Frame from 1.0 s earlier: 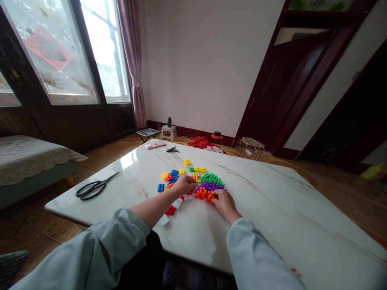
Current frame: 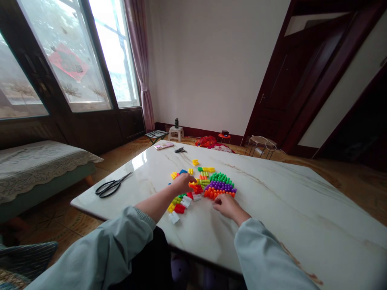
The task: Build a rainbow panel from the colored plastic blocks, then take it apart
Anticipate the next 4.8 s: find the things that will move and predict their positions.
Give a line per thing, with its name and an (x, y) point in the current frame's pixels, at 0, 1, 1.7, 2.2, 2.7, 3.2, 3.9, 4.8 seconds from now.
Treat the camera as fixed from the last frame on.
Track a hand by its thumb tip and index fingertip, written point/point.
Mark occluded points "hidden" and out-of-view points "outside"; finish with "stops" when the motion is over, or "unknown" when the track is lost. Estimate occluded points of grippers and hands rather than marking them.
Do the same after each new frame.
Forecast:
orange plastic block: (193, 184) (217, 185) (235, 197) (230, 195) (230, 194) (231, 196) hidden hidden
orange plastic block: (181, 185) (181, 185) (181, 185) (181, 184) (182, 184) (183, 183) (214, 176) (217, 180)
left hand: (192, 190)/(197, 183) (218, 192)/(215, 187) (205, 186)/(207, 184) (186, 181)/(190, 179) (180, 198)/(188, 183) (180, 187)/(185, 183) (218, 178)/(212, 179) (219, 186)/(216, 182)
right hand: (216, 206)/(216, 207) (216, 186)/(217, 185) (233, 201)/(231, 199) (230, 199)/(227, 197) (228, 199)/(227, 196) (230, 202)/(229, 198) (216, 178)/(218, 177) (219, 181)/(220, 181)

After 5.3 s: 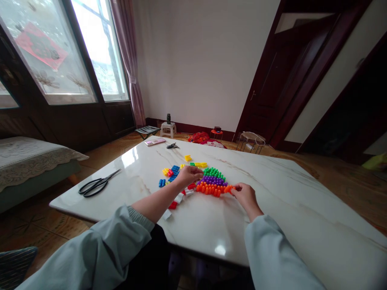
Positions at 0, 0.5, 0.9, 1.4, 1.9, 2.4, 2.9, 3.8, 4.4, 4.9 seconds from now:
red plastic block: hidden hidden (182, 182) (182, 182) (179, 179) (197, 193) (199, 192) stops
lime green plastic block: hidden hidden hidden hidden hidden hidden hidden (197, 176) (197, 176) (196, 167)
left hand: (205, 175)/(204, 174) (192, 172)/(193, 170) (181, 176)/(183, 172) (182, 185)/(183, 179) (178, 182)/(180, 177) (196, 196)/(199, 191) (196, 191)/(200, 189) (183, 185)/(196, 176) (190, 176)/(193, 171) (199, 172)/(197, 167)
right hand: (232, 190)/(232, 190) (228, 194)/(227, 193) (227, 195)/(225, 193) (227, 188)/(226, 186) (222, 185)/(221, 183) (220, 186)/(219, 184) (210, 199)/(207, 197) (199, 214)/(193, 199) (199, 216)/(195, 202) (198, 220)/(195, 205)

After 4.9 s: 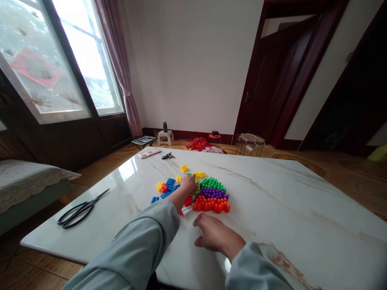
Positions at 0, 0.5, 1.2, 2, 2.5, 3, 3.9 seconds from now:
orange plastic block: (189, 181) (185, 178) (176, 181) (181, 185) (196, 182) (195, 184) (228, 207)
lime green plastic block: (193, 180) (191, 171) (198, 194) hidden hidden hidden hidden
left hand: (198, 185)/(194, 178) (187, 171)/(190, 176) (177, 174)/(178, 180) (184, 185)/(182, 181) (181, 186)/(182, 183) (166, 197)/(170, 195) (172, 199)/(177, 193)
right hand: (197, 248)/(193, 227) (199, 216)/(199, 208) (205, 193)/(206, 191) (186, 183)/(187, 184) (197, 184)/(200, 183) (197, 186)/(199, 185) (228, 211)/(225, 207)

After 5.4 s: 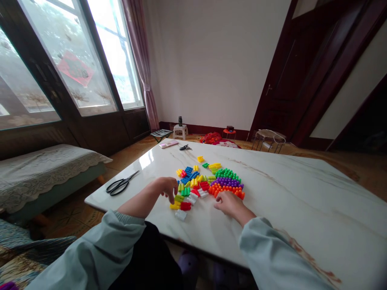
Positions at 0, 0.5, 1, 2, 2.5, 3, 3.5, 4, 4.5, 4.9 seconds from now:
yellow plastic block: (175, 205) (180, 197) (184, 189) (202, 179) (233, 202) (229, 206) (231, 202) (229, 195) (228, 196) hidden
left hand: (172, 207)/(176, 196) (177, 204)/(182, 192) (179, 193)/(181, 190) (204, 184)/(201, 187) (217, 208)/(221, 205) (217, 210)/(227, 206) (218, 208)/(226, 202) (208, 205)/(212, 205) (205, 189)/(210, 181) (195, 187)/(198, 185)
right hand: (218, 206)/(217, 204) (212, 210)/(210, 206) (186, 222)/(182, 209) (202, 186)/(203, 180) (231, 199)/(230, 199) (230, 205)/(229, 205) (231, 201)/(230, 200) (233, 196)/(230, 194) (229, 192)/(227, 191) (225, 192)/(224, 193)

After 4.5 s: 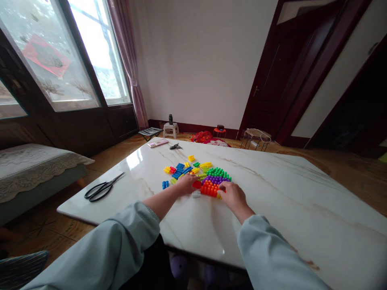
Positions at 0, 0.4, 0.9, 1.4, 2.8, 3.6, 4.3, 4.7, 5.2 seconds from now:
yellow plastic block: hidden hidden (190, 170) (204, 173) (229, 184) (228, 195) stops
left hand: (196, 189)/(201, 180) (186, 187)/(189, 185) (190, 182)/(194, 177) (210, 176)/(206, 170) (213, 201)/(210, 201) (201, 199)/(197, 197) (199, 169)/(203, 163) (211, 168)/(211, 162) (204, 165)/(207, 160)
right hand: (220, 191)/(218, 190) (216, 191)/(215, 192) (213, 192)/(212, 194) (213, 183)/(214, 181) (232, 186)/(232, 182) (233, 197)/(230, 193) (203, 205)/(201, 201) (211, 211)/(208, 207) (211, 208)/(210, 205)

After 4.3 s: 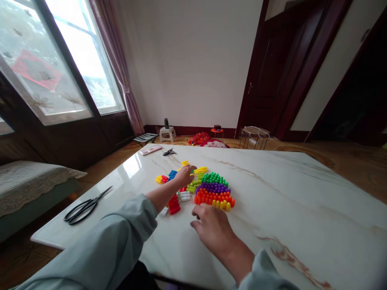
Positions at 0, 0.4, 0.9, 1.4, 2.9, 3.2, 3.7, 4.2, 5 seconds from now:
yellow plastic block: (201, 171) (206, 170) (201, 165) (202, 179) (237, 225) (234, 213) (228, 213) (227, 218) (227, 218)
left hand: (193, 176)/(197, 169) (207, 173)/(206, 166) (199, 170)/(202, 164) (200, 179)/(204, 173) (188, 213)/(191, 202) (193, 197)/(192, 191) (197, 195)/(196, 190) (197, 180)/(197, 179) (197, 179)/(196, 180)
right hand: (194, 221)/(193, 216) (204, 228)/(201, 223) (204, 224)/(203, 220) (209, 195)/(211, 179) (243, 219)/(239, 218) (242, 210)/(238, 209) (234, 210)/(233, 210) (225, 201)/(224, 201) (206, 204)/(208, 194)

